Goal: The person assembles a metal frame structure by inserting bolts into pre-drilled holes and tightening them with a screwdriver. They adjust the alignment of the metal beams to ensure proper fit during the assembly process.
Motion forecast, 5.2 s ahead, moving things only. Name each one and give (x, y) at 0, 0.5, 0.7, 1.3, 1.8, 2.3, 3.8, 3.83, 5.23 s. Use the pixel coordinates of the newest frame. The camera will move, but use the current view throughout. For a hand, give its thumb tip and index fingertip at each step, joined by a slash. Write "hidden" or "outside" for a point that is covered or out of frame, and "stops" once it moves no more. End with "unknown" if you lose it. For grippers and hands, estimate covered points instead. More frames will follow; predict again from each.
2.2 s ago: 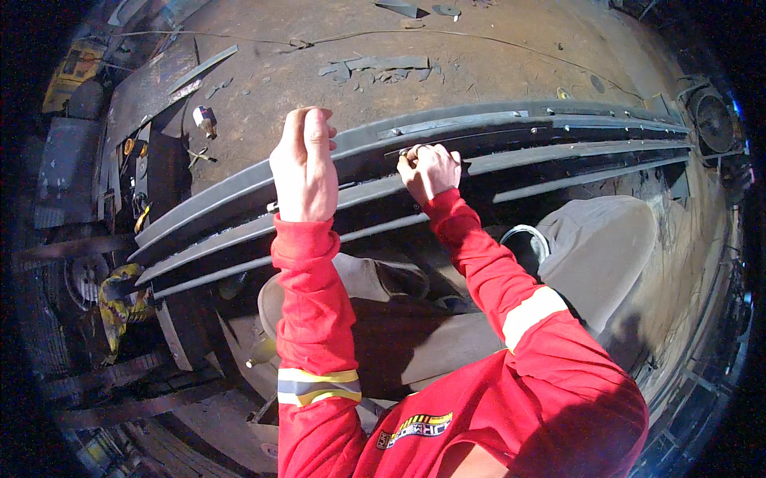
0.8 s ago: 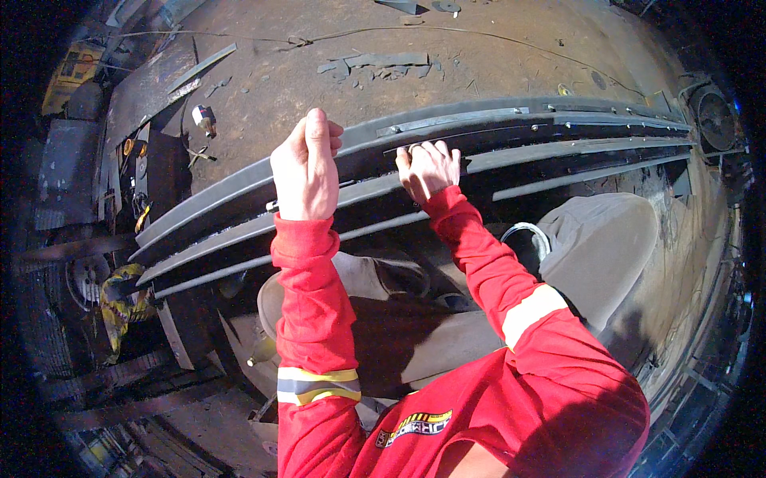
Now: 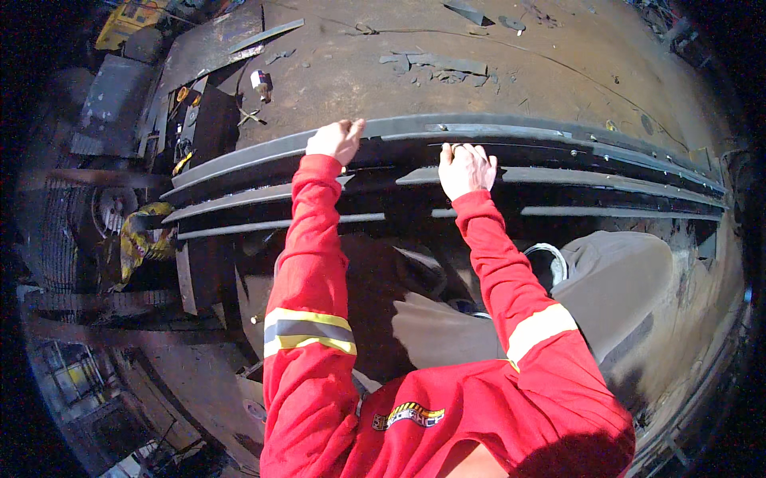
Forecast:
small ratchet wrench with dark socket: (455, 148) (450, 146) (448, 146) (448, 151) (462, 148) (450, 148) (440, 145) (443, 144) (450, 159)
left hand: (363, 121)/(350, 128) (415, 124)/(390, 138) (438, 124)/(411, 134) (453, 121)/(436, 126) (478, 119)/(446, 127) (338, 119)/(321, 133) (310, 106)/(304, 110) (320, 101)/(317, 106) (447, 156)/(428, 166)
right hand: (444, 149)/(454, 155) (442, 147)/(449, 152) (441, 150)/(451, 148) (447, 160)/(452, 153) (444, 154)/(451, 155) (443, 147)/(451, 150) (432, 147)/(435, 155) (435, 147)/(439, 153) (452, 164)/(454, 165)

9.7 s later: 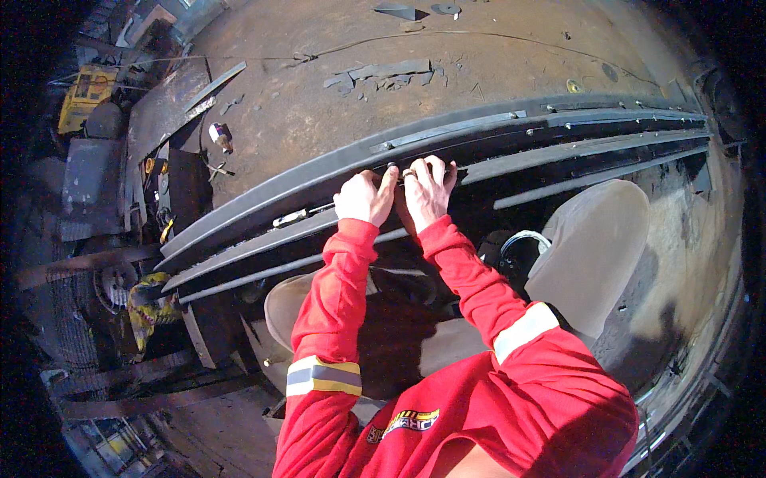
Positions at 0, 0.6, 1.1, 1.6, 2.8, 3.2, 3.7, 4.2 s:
left hand: (398, 169)/(379, 187) (403, 172)/(386, 182) (395, 165)/(384, 186) (402, 170)/(381, 182) (404, 171)/(384, 183) (403, 169)/(379, 175) (356, 159)/(346, 161) (362, 161)/(352, 164)

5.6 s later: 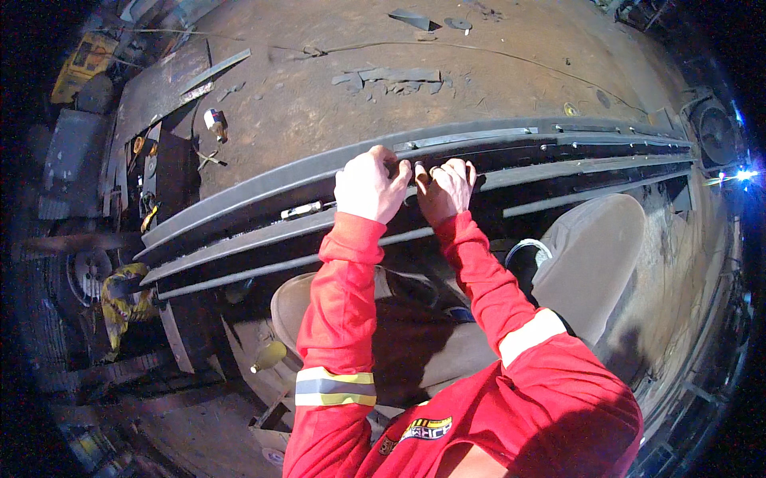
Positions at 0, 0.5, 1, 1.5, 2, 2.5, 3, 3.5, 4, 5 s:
small ratchet wrench with dark socket: (426, 177) (421, 170) (424, 175) (426, 176) (420, 175) (410, 181) (415, 173) stops
left hand: (403, 162)/(390, 163) (411, 173)/(401, 187) (415, 171)/(407, 184) (419, 172)/(402, 187) (416, 168)/(394, 184) (409, 165)/(389, 178) (410, 164)/(391, 177) (406, 164)/(385, 176) (410, 164)/(390, 180) (411, 163)/(390, 170)
right hand: (415, 172)/(431, 178) (419, 164)/(431, 175) (430, 183)/(431, 173) (419, 185)/(422, 187) (423, 180)/(427, 176) (405, 189)/(413, 186) stops

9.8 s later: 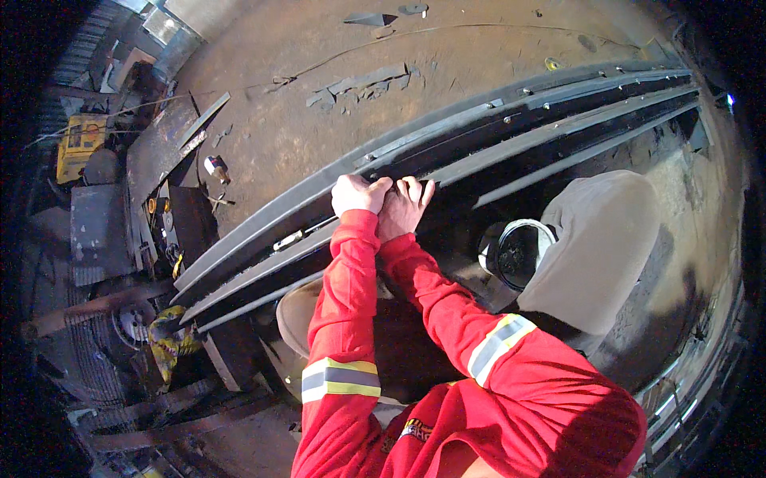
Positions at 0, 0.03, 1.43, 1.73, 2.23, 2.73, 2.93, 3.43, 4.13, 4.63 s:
small ratchet wrench with dark socket: (391, 184) (392, 185) (425, 180) (505, 142) (517, 132) stops
left hand: (385, 179)/(366, 191) (386, 179)/(366, 191) (419, 175)/(407, 188) (498, 131)/(484, 149) (514, 125)/(496, 139) (513, 123)/(498, 136) (508, 127)/(494, 132) (386, 157)/(375, 157) (353, 147)/(354, 121) (384, 136)/(376, 146)
right hand: (376, 195)/(385, 190) (376, 194)/(384, 189) (426, 191)/(428, 179) (506, 148)/(508, 140) (524, 134)/(521, 133) (524, 134)/(520, 131) (520, 132)/(519, 132) (511, 138)/(522, 133) (513, 136)/(526, 134) (510, 130)/(523, 134)

